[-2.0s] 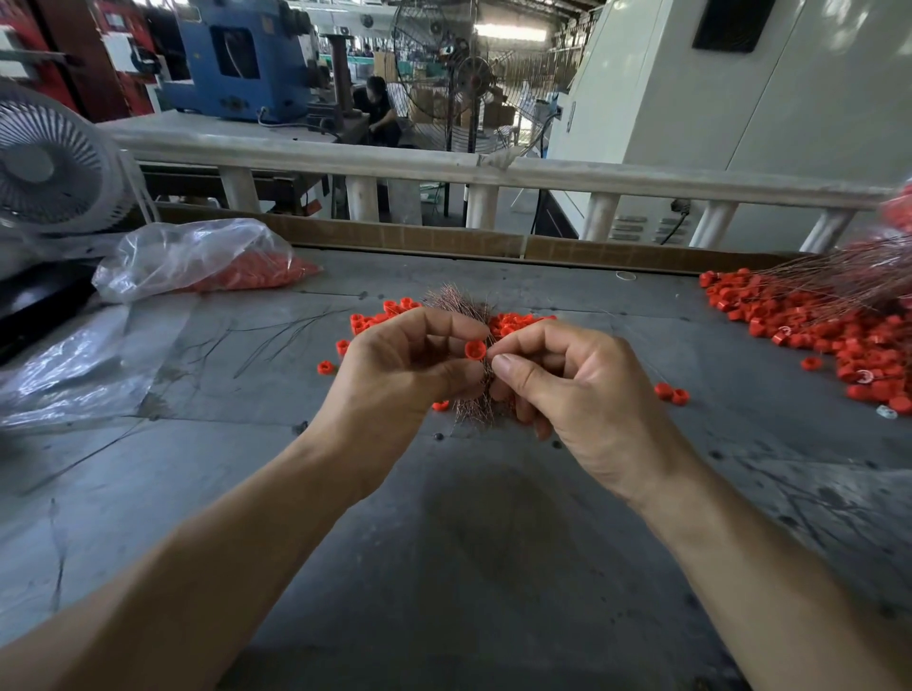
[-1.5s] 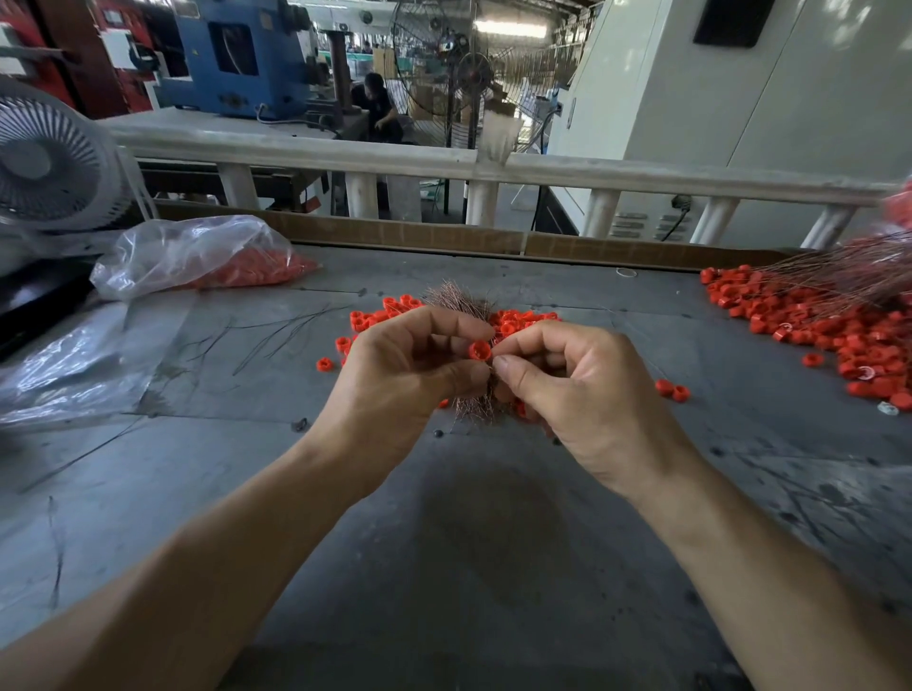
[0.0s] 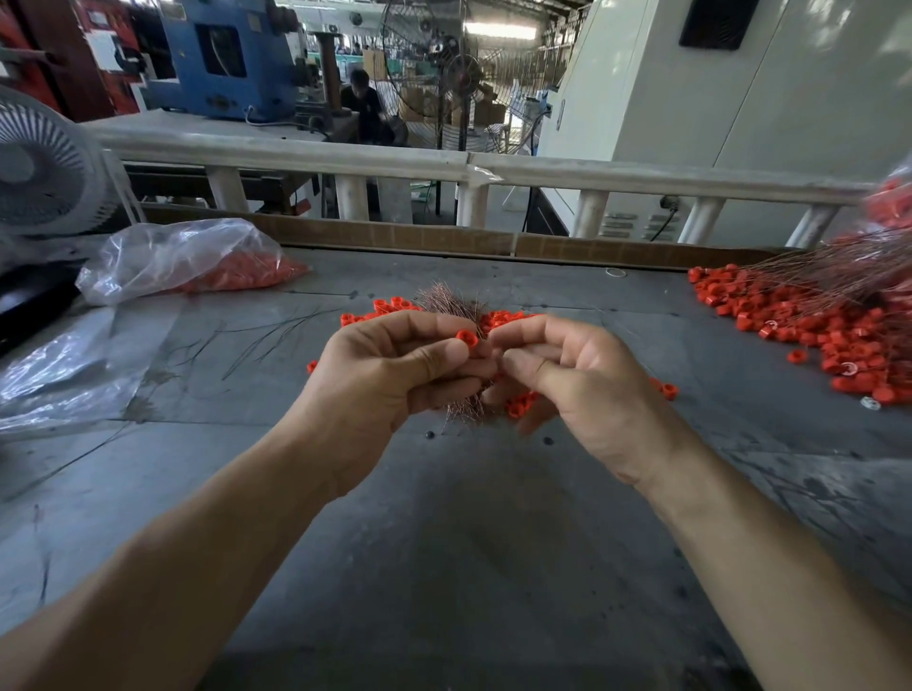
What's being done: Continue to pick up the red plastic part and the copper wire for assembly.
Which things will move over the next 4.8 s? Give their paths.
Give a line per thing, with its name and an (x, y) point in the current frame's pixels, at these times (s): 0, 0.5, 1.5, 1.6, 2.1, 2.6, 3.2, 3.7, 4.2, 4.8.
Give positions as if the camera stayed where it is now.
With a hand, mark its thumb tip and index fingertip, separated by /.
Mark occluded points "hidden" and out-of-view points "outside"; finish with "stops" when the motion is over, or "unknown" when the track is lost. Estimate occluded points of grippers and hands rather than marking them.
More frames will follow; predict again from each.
red plastic cap: (466, 339) (459, 339) (479, 358) (479, 357) (475, 353) (476, 350) (485, 351) (488, 349) (483, 346) (492, 344)
left hand: (461, 353)/(468, 335) (455, 353)/(459, 336) (476, 369)/(480, 355) (475, 370)/(480, 354) (472, 366)/(477, 350) (467, 362)/(478, 359) (467, 354)/(491, 360) (472, 352)/(494, 362) (466, 352)/(490, 359) (467, 359)/(475, 349)
right hand: (507, 354)/(495, 344) (540, 395)/(568, 401) (484, 369)/(481, 353) (486, 365)/(480, 352) (485, 365)/(475, 353) (468, 373)/(474, 356) (485, 358)/(492, 357) (489, 353)/(496, 352) (488, 343)/(491, 347) (474, 350)/(476, 320)

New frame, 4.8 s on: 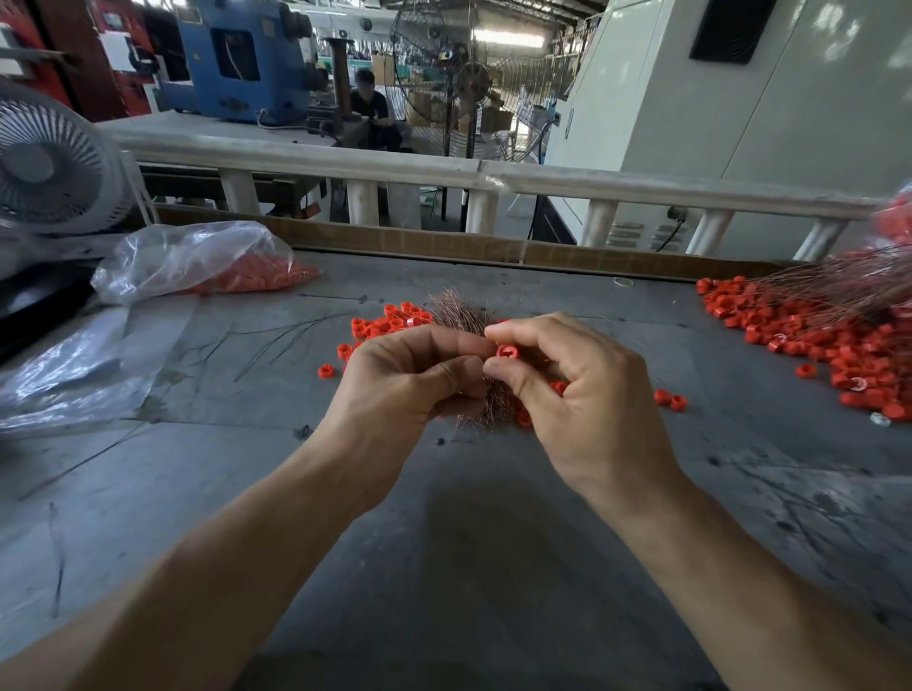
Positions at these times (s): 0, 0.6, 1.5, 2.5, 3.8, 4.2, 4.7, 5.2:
red plastic cap: (507, 352) (489, 355) hidden (678, 396) stops
red plastic cap: hidden (442, 406) (442, 406) (442, 406) (442, 406) (442, 406) (442, 406) (449, 380)
thin copper wire: (484, 356) (420, 299) (459, 344) (649, 355) hidden hidden hidden hidden
thin copper wire: hidden hidden hidden hidden (487, 359) (483, 339) (580, 298) (526, 351)
left hand: (481, 367)/(489, 356) (459, 339)/(451, 325) (420, 314)/(410, 311) (388, 347)/(390, 354) (483, 374)/(488, 363) (476, 337)/(471, 334) (423, 366)/(425, 371) (449, 407)/(449, 396)
right hand: (489, 357)/(490, 327) (476, 366)/(482, 345) (495, 366)/(490, 365) (670, 375)/(697, 402) (492, 363)/(501, 365) (488, 351)/(483, 349) (582, 296)/(569, 297) (530, 345)/(519, 344)

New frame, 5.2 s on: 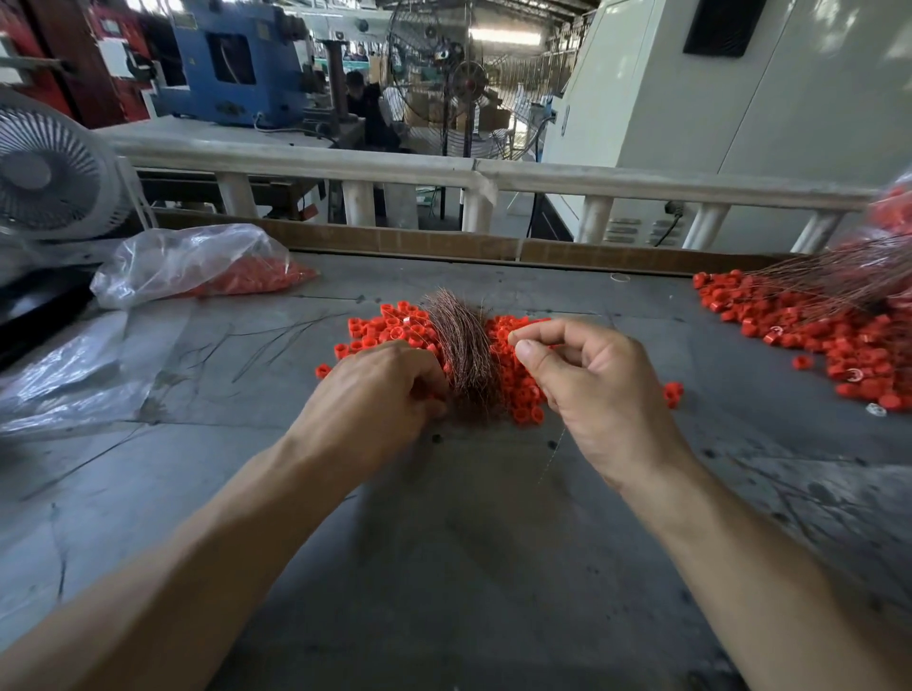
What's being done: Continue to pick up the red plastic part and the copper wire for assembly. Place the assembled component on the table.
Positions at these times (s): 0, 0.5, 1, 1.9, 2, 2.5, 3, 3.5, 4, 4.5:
red plastic cap: (442, 378) (448, 351) (461, 347) (469, 343) (470, 344) (480, 348) (471, 346) (468, 339) (463, 345) (470, 350)
thin copper wire: (519, 348) (501, 345) (492, 342) (486, 348) (487, 349) (493, 350) (490, 347) (478, 356) hidden hidden
left hand: (444, 405)/(444, 393) (450, 372)/(449, 344) (466, 373)/(472, 335) (473, 368)/(467, 334) (469, 368)/(468, 337) (459, 357)/(470, 341) (457, 357)/(476, 338) (458, 344)/(471, 335) (457, 349)/(464, 342) (465, 352)/(470, 346)
right hand: (522, 341)/(511, 341) (506, 350)/(501, 349) (501, 342)/(498, 343) (491, 349)/(488, 358) (491, 351)/(488, 360) (499, 352)/(495, 360) (508, 353)/(493, 362) (489, 373)/(466, 374) (555, 387)/(577, 395) (550, 360)/(550, 368)

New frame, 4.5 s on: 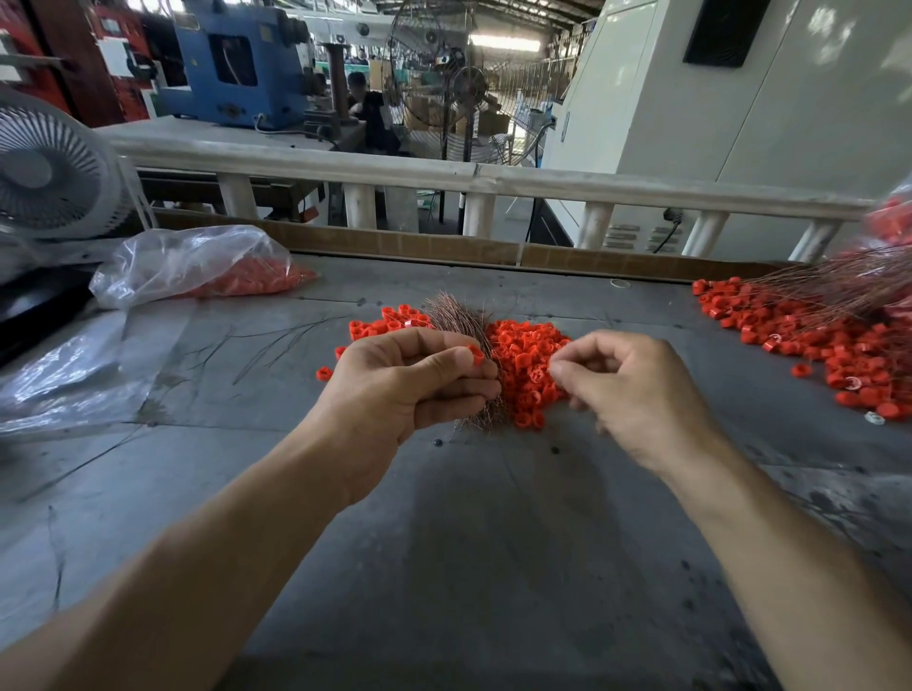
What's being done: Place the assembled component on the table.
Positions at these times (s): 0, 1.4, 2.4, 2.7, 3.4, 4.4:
red plastic cap: (475, 355) (485, 352) (495, 349) (493, 340) (484, 350) (476, 386)
thin copper wire: hidden hidden hidden hidden (467, 336) (432, 339)
left hand: (469, 357)/(474, 351) (485, 363)/(485, 348) (466, 347)/(493, 360) (470, 344)/(502, 378) (459, 333)/(485, 347) (409, 315)/(411, 317)
right hand: (552, 365)/(552, 373) (494, 362)/(487, 351) (503, 351)/(504, 353) (496, 347)/(496, 343) (473, 357)/(484, 339) (475, 395)/(461, 386)

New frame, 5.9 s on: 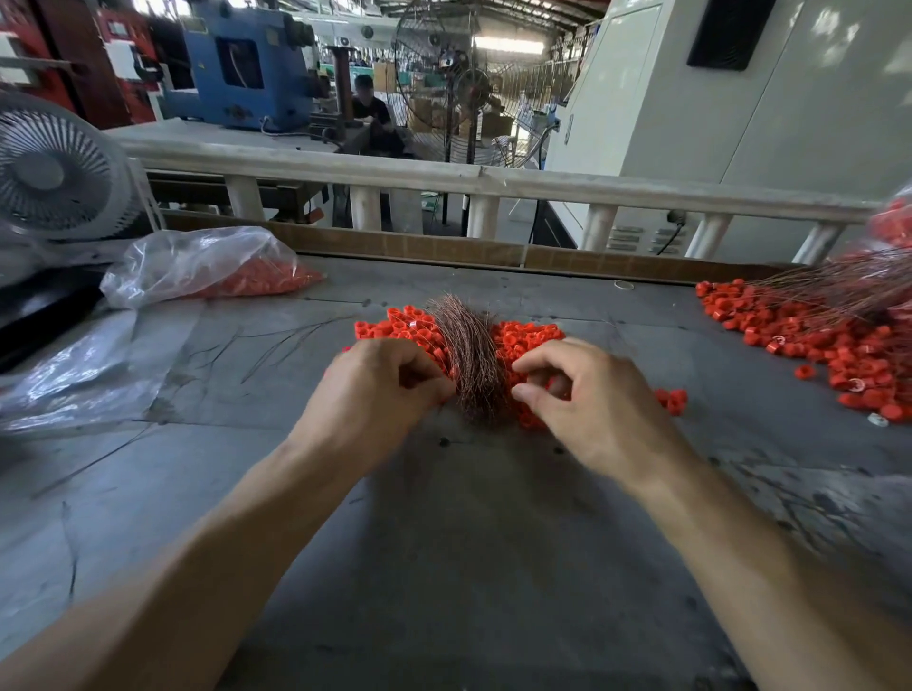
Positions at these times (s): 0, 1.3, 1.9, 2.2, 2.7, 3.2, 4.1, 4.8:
red plastic cap: hidden hidden hidden (434, 340) (474, 342) (485, 344) stops
thin copper wire: hidden (477, 311) (563, 403) (558, 391) (500, 344) stops
left hand: (449, 383)/(441, 390) (426, 314)/(419, 315) (393, 382)/(382, 379) (437, 355)/(440, 333) (475, 364)/(481, 332) (485, 363)/(505, 328) (479, 355)/(491, 329) (467, 354)/(484, 326)
right hand: (514, 391)/(515, 373) (529, 334)/(519, 336) (559, 324)/(545, 323) (542, 330)/(532, 330) (511, 349)/(501, 352) (511, 346)/(502, 350) (502, 352)/(499, 359) (515, 349)/(500, 357)

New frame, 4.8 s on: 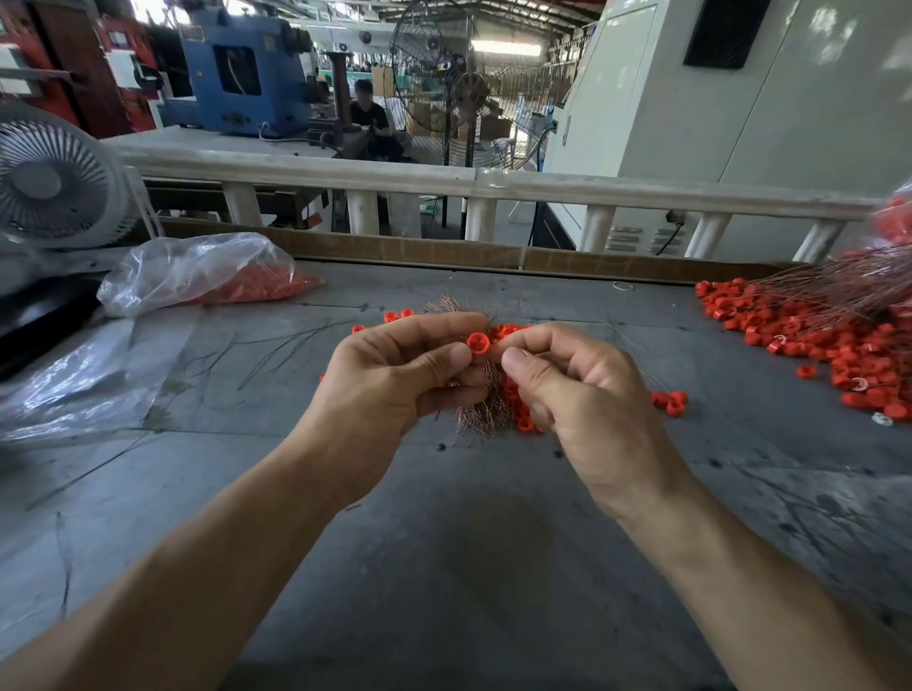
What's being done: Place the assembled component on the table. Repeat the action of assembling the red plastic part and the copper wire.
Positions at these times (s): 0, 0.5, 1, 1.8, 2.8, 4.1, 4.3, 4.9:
red plastic cap: (477, 342) (473, 340) (468, 346) (477, 353) (487, 357) stops
left hand: (461, 359)/(479, 330) (461, 347)/(477, 337) (461, 353)/(471, 343) (471, 357)/(478, 350) (476, 362)/(485, 351) (481, 372)/(487, 364) (477, 370)/(484, 371) (476, 364)/(491, 380)
right hand: (511, 353)/(496, 361) (494, 372)/(478, 368) (579, 396)/(589, 400) (545, 352)/(536, 340) (517, 349)/(514, 338) (490, 379)/(484, 357) (481, 378)/(482, 358) (487, 370)/(496, 361)

